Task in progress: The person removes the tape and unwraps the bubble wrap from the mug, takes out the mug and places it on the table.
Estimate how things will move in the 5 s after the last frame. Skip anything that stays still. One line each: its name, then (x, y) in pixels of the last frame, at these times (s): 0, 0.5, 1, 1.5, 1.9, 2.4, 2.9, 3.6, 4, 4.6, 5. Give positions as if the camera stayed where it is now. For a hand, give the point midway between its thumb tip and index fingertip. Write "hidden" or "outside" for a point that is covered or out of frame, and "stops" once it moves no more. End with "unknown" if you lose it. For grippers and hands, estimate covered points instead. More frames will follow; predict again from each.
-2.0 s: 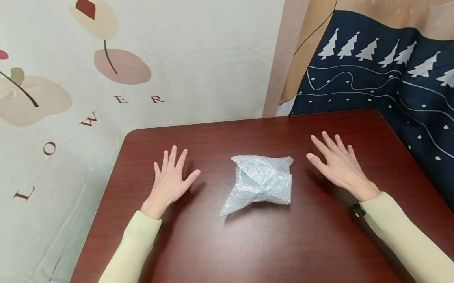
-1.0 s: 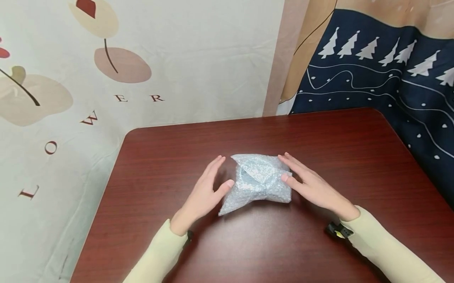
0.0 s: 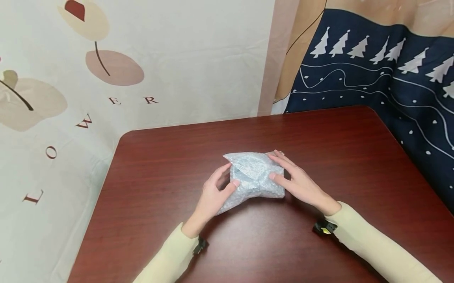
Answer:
clear bubble wrap sheet: (253, 177) (247, 167) (244, 159) stops
left hand: (229, 173) (223, 161) (221, 155) (218, 157) (228, 167) (229, 169) stops
right hand: (264, 165) (256, 154) (253, 146) (255, 150) (248, 171) (243, 176) (242, 174) (242, 175) (242, 174) (241, 167) (242, 166)

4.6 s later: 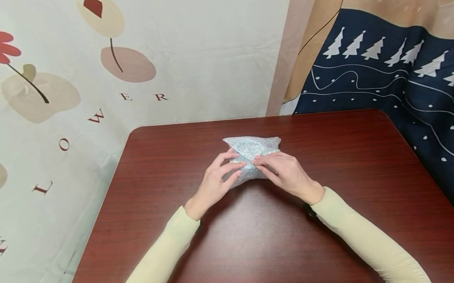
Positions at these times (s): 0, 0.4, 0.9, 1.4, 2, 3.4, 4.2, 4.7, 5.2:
left hand: (237, 170) (238, 171) (238, 171) (237, 171) (237, 170) (233, 156) (230, 145) (232, 143) (235, 148)
right hand: (250, 167) (251, 166) (251, 162) (252, 159) (256, 144) (257, 152) stops

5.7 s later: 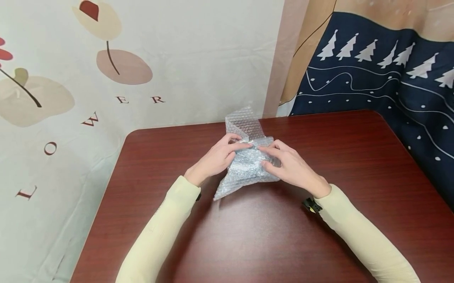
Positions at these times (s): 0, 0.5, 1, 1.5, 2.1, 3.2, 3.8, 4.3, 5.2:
clear bubble wrap sheet: (248, 157) (250, 160) (251, 162) (250, 165) (250, 173) (254, 181) (253, 182) (255, 182) (258, 182)
left hand: (236, 148) (235, 148) (243, 155) (244, 157) (244, 157) (245, 157) (245, 156) (239, 151) (239, 152)
right hand: (254, 156) (260, 164) (263, 171) (267, 185) (271, 207) (264, 178) (252, 162) (260, 160) (282, 157)

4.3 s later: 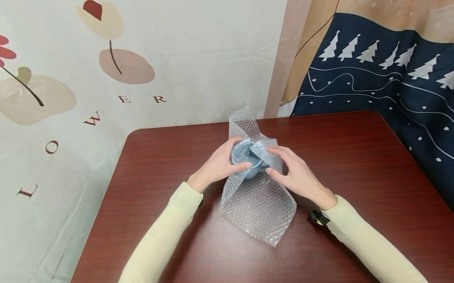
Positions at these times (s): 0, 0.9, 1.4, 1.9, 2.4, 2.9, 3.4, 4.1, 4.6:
clear bubble wrap sheet: (256, 182) (259, 182) (262, 181) (264, 181) stops
right hand: (261, 160) (284, 157) (299, 156) (308, 159) (312, 164) (314, 168) (310, 159) (264, 155) (258, 153)

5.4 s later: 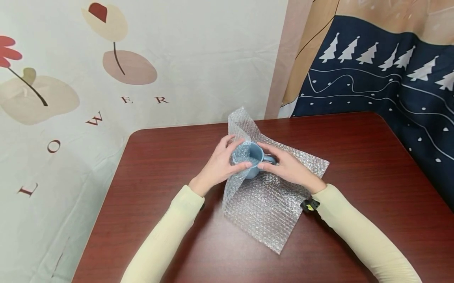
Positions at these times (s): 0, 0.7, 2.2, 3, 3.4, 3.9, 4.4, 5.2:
clear bubble wrap sheet: (266, 182) (266, 182) (263, 181) (260, 181) (258, 180) (255, 179) stops
left hand: (241, 151) (240, 158) (224, 163) (207, 164) (199, 161) (180, 155) (179, 159) (181, 168)

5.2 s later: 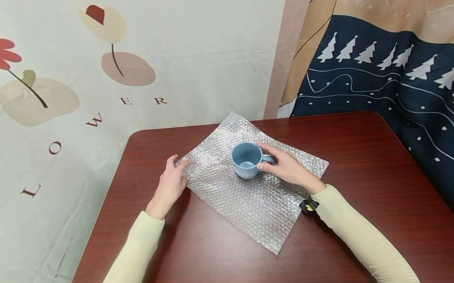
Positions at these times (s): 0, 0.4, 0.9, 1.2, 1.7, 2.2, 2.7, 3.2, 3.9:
blue mug: (248, 160) (247, 161) (247, 161) (248, 161) (248, 161) (248, 160) (247, 160) (253, 158) (292, 145)
left hand: (180, 169) (195, 162) (216, 173) (216, 175) stops
right hand: (251, 155) (251, 155) (251, 155) (251, 155) (251, 155) (248, 155) (241, 156) (247, 155) (289, 140)

